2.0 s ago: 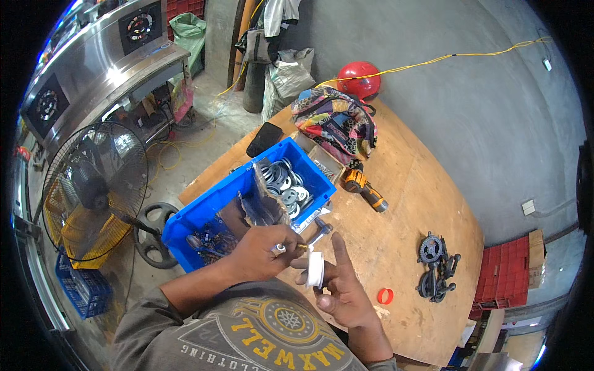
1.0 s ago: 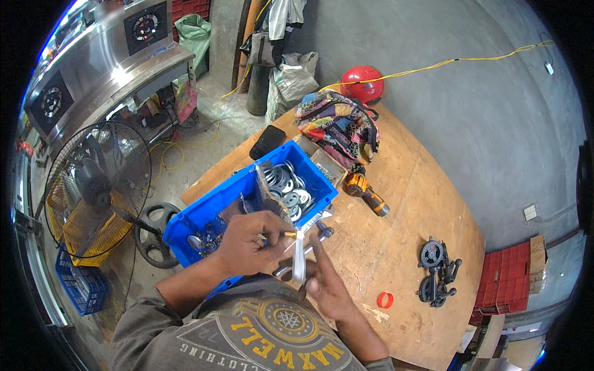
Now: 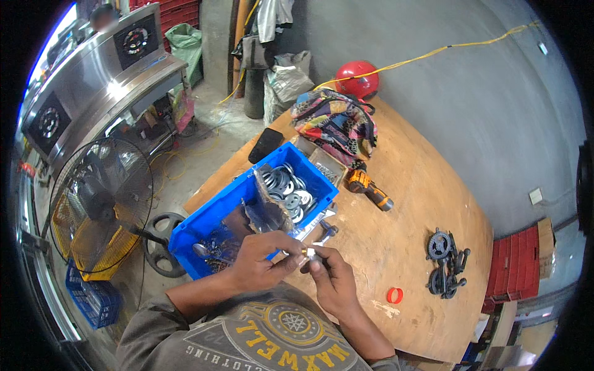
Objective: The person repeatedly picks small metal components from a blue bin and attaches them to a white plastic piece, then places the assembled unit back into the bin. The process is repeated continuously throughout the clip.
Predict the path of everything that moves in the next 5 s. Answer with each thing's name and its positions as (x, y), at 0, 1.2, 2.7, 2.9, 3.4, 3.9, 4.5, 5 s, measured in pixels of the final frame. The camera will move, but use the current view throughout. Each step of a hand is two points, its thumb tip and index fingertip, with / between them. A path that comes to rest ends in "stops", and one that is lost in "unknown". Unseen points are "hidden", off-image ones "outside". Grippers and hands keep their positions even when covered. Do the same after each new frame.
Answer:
white thread seal tape roll: (316, 247) (318, 287) (343, 288) (341, 281) (322, 264) (311, 258) stops
small brass fitting: hidden hidden hidden hidden (230, 237) (238, 243) (293, 274) (288, 274)
left hand: (300, 259)/(294, 254) (305, 247)/(303, 244) (218, 239)/(216, 229) (218, 243)/(218, 241) (232, 242)/(227, 234) (235, 238)/(234, 234) (286, 268)/(290, 269) (291, 281)/(294, 270)
right hand: (309, 264)/(307, 250) (319, 298)/(316, 294) (343, 290)/(343, 291) (339, 286)/(339, 286) (314, 274)/(314, 273) (297, 269)/(298, 266) (290, 278)/(289, 268) (289, 282)/(290, 270)

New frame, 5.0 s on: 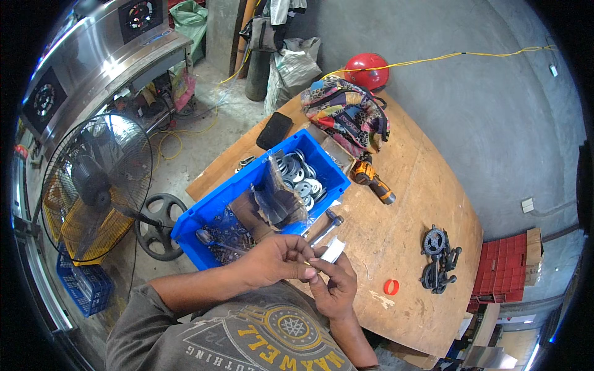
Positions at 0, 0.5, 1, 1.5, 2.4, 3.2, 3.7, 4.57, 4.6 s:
white thread seal tape roll: (332, 250) (320, 259) (314, 260) (308, 272) (322, 262) (332, 256) (329, 255) (316, 268) (316, 268)
small brass fitting: (308, 265) (307, 266) (306, 254) (304, 236) (308, 265) (313, 264) (312, 270) hidden hidden
left hand: (312, 273)/(314, 261) (307, 276)/(302, 264) (305, 261)/(299, 249) (301, 242)/(295, 232) (303, 271)/(307, 254) (306, 263)/(306, 259) (303, 266)/(304, 266) (292, 262)/(299, 250) (295, 263)/(302, 250)
right hand: (309, 274)/(310, 261) (308, 277)/(328, 243) (305, 275)/(326, 242) (301, 280)/(319, 250) (310, 278)/(318, 255) (315, 276)/(320, 268) (310, 276)/(316, 270) (298, 295)/(296, 281) (296, 296)/(295, 283)

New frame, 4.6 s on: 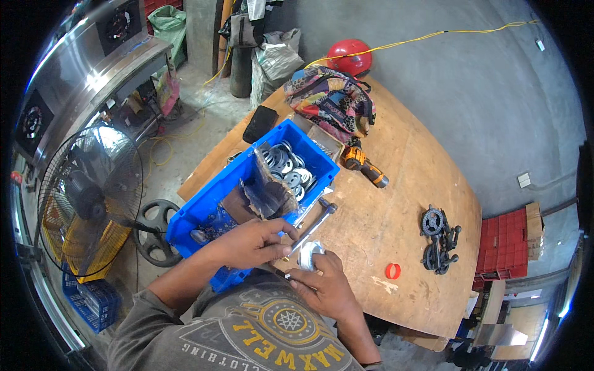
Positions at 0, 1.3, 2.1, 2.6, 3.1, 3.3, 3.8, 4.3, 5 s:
white thread seal tape roll: (311, 255) (335, 243) (379, 248) (388, 244) (373, 240) (368, 250) (371, 259) (394, 250) (368, 254)
small brass fitting: hidden (316, 260) (368, 263) (379, 259) (373, 243) (366, 237) (357, 236) (365, 258) (370, 252)
left hand: (289, 251)/(295, 238) (315, 253)/(314, 245) (367, 257)/(367, 253) (380, 261)/(381, 255) (372, 247)/(371, 238) (366, 242)/(364, 233) (358, 243)/(355, 232) (363, 262)/(362, 256) (370, 258)/(367, 250)
right hand: (294, 285)/(291, 272) (326, 257)/(323, 251) (370, 264)/(372, 257) (377, 261)/(380, 254) (365, 258)/(366, 245) (364, 257)/(365, 239) (368, 271)/(375, 240) (398, 262)/(396, 225) (378, 259)/(367, 231)

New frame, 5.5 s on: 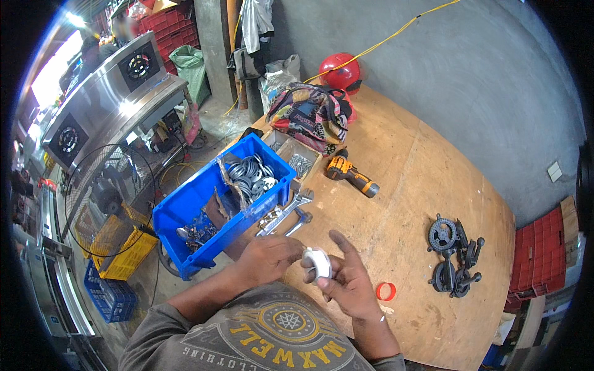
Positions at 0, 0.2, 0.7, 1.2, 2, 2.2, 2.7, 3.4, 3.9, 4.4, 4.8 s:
white thread seal tape roll: (319, 265) (331, 245) (292, 279) (314, 266) (309, 249) (308, 246) (296, 258) (311, 257) (303, 242) (313, 253) (304, 259)
small brass fitting: (305, 249) (310, 266) (292, 237) (302, 251) (302, 266) (300, 261) (288, 236) (298, 258) (297, 258) (297, 264) hidden
left hand: (296, 257)/(301, 251) (298, 270)/(305, 267) (286, 245)/(287, 238) (293, 259)/(295, 254) (295, 271)/(294, 265) (292, 264)/(292, 258) (281, 240)/(280, 237) (294, 259)/(294, 255) (287, 260)/(288, 255) (292, 269)/(299, 257) (289, 251)/(288, 248)
right hand: (316, 282)/(334, 233) (330, 260)/(346, 215) (301, 291)/(303, 250) (309, 280)/(325, 235) (316, 247)/(326, 215) (309, 255)/(314, 224) (290, 268)/(293, 244) (307, 266)/(312, 233) (294, 266)/(293, 245) (300, 269)/(302, 265) (293, 270)/(294, 266)

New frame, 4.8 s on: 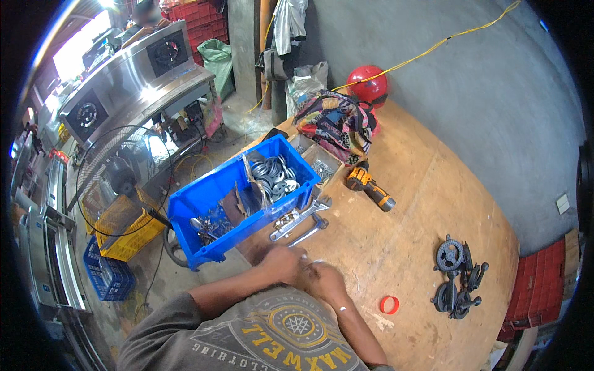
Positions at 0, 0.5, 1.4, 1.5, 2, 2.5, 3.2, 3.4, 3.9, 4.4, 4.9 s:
white thread seal tape roll: (316, 263) (333, 275) (305, 261) (300, 264) (281, 223) (271, 217) (256, 218) (244, 209) (245, 213) (249, 220) (249, 219)
small brass fitting: hidden hidden hidden hidden (227, 221) (239, 213) (221, 216) (230, 225) (233, 231) (229, 235) (229, 234)
left hand: (302, 254)/(301, 251) (290, 247)/(291, 236) (213, 244)/(218, 240) (214, 243)/(222, 237) (225, 224)/(232, 215) (234, 215)/(242, 210) (218, 213)/(221, 214) (226, 227)/(230, 233) (230, 220)/(240, 233) (230, 244)/(241, 244) (229, 243)/(231, 233)
right hand: (304, 273)/(305, 269) (331, 277)/(330, 276) (304, 261)/(303, 261) (300, 264)/(297, 264) (271, 238)/(272, 233) (255, 230)/(258, 226) (241, 231)/(243, 227) (227, 227)/(230, 221) (227, 234)/(230, 221) (234, 246)/(225, 227) (239, 243)/(227, 222)

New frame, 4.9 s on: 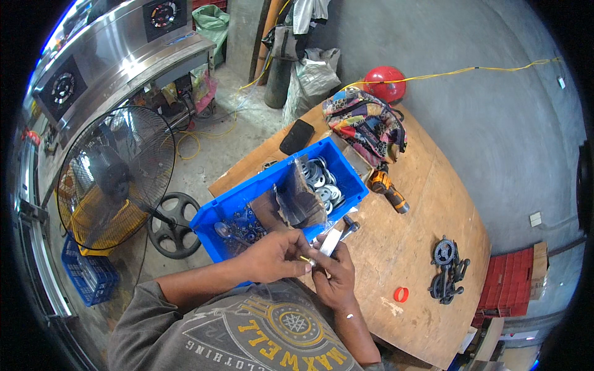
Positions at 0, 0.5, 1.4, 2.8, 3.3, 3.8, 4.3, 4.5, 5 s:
white thread seal tape roll: (329, 243) (312, 248) (340, 248) (317, 252) (306, 266) (327, 259) (324, 245) (320, 245) (328, 247)
small brass fitting: (306, 260) (304, 238) (316, 275) (305, 271) (303, 246) (309, 262) (309, 267) (306, 262) (306, 259)
left hand: (309, 270)/(307, 258) (304, 241)/(298, 234) (311, 278)/(313, 274) (300, 278)/(300, 269) (297, 252)/(296, 245) (301, 265)/(302, 259) (301, 273)/(302, 267) (297, 265)/(298, 260) (303, 264)/(311, 247)
right hand: (313, 267)/(308, 250) (304, 263)/(318, 234) (354, 249)/(351, 221) (333, 256)/(334, 219) (302, 278)/(318, 241) (322, 273)/(339, 229) (308, 269)/(310, 247) (302, 270)/(305, 250) (306, 265)/(310, 253)

